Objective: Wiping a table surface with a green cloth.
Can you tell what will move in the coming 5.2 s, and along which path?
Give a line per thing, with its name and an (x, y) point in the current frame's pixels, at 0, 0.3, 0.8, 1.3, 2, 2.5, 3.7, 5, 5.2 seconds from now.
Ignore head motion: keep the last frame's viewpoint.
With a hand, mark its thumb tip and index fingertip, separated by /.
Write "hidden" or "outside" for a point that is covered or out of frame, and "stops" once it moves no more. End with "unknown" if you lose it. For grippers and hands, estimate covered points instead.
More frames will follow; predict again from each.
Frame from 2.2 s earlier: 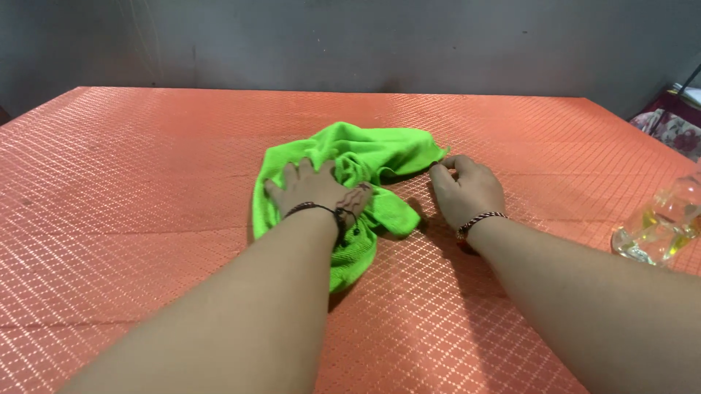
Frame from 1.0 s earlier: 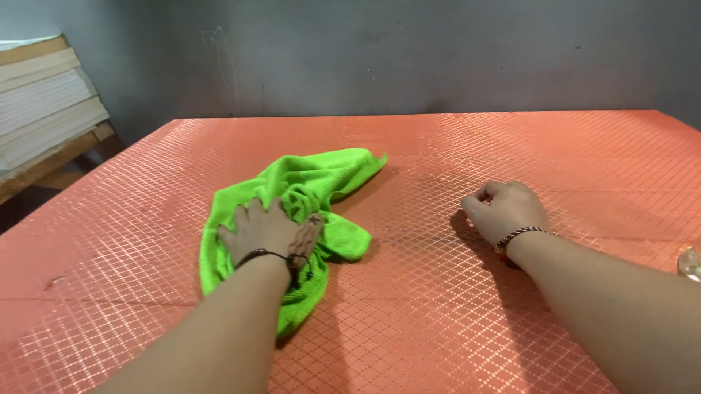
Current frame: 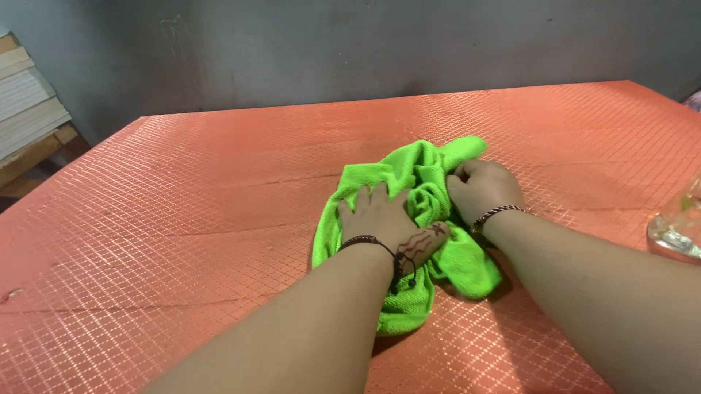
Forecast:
green cloth: (403, 224) (387, 208) (333, 191) (275, 194) (246, 216) (398, 238) (302, 180) (304, 229) (393, 238)
left hand: (446, 230)/(403, 187) (427, 206)/(382, 176) (365, 183)/(322, 162) (305, 183)/(260, 165) (280, 205)/(230, 195) (441, 240)/(394, 201) (330, 171)/(286, 154) (352, 224)/(299, 197) (446, 242)/(389, 197)

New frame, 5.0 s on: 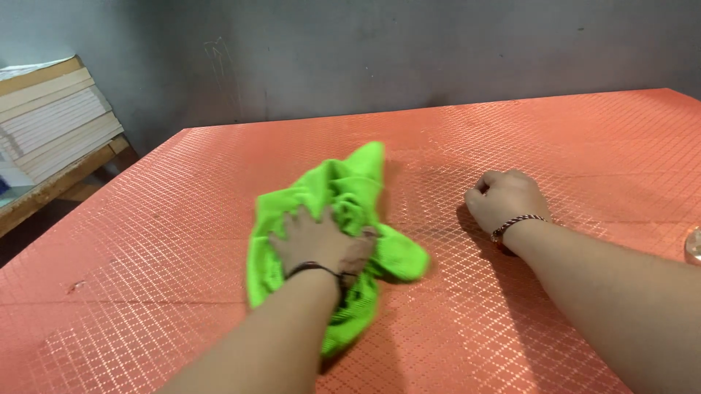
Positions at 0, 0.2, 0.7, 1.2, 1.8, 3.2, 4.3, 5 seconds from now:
green cloth: (331, 235) (418, 246) (434, 216) (357, 188) (263, 200) (440, 244) (328, 196) (293, 216)
left hand: (377, 231)/(326, 205) (470, 251)/(413, 206) (463, 221)/(426, 182) (385, 183)/(345, 164) (292, 193)/(249, 183) (483, 252)/(440, 203) (357, 190)/(317, 173) (324, 204)/(278, 197)

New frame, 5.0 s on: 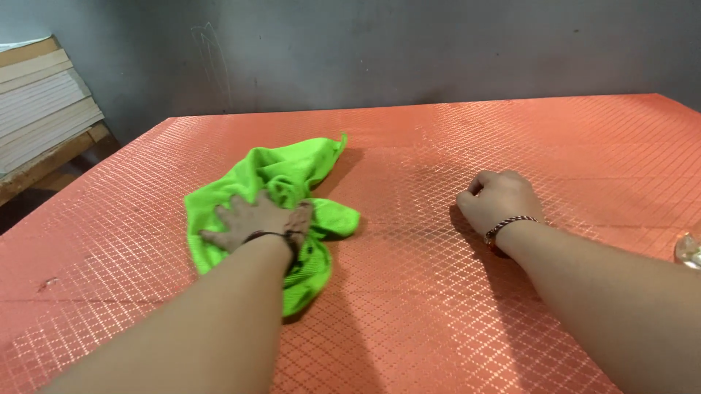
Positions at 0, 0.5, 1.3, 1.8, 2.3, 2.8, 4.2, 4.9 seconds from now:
green cloth: (272, 213) (390, 220) (397, 224) (431, 191) (493, 204) (444, 241) (488, 194) (434, 253)
left hand: (306, 202)/(257, 193) (421, 184)/(377, 166) (295, 191)/(268, 175) (287, 195)/(267, 186) (287, 202)/(270, 192) (291, 206)/(277, 193) (279, 206)/(276, 200) (284, 210)/(280, 205)
right hand: (465, 195)/(473, 196) (459, 193)/(469, 196) (320, 209)/(336, 178) (381, 180)/(396, 159) (447, 187)/(464, 172) (381, 223)/(398, 203) (438, 176)/(463, 162) (360, 236)/(379, 211)

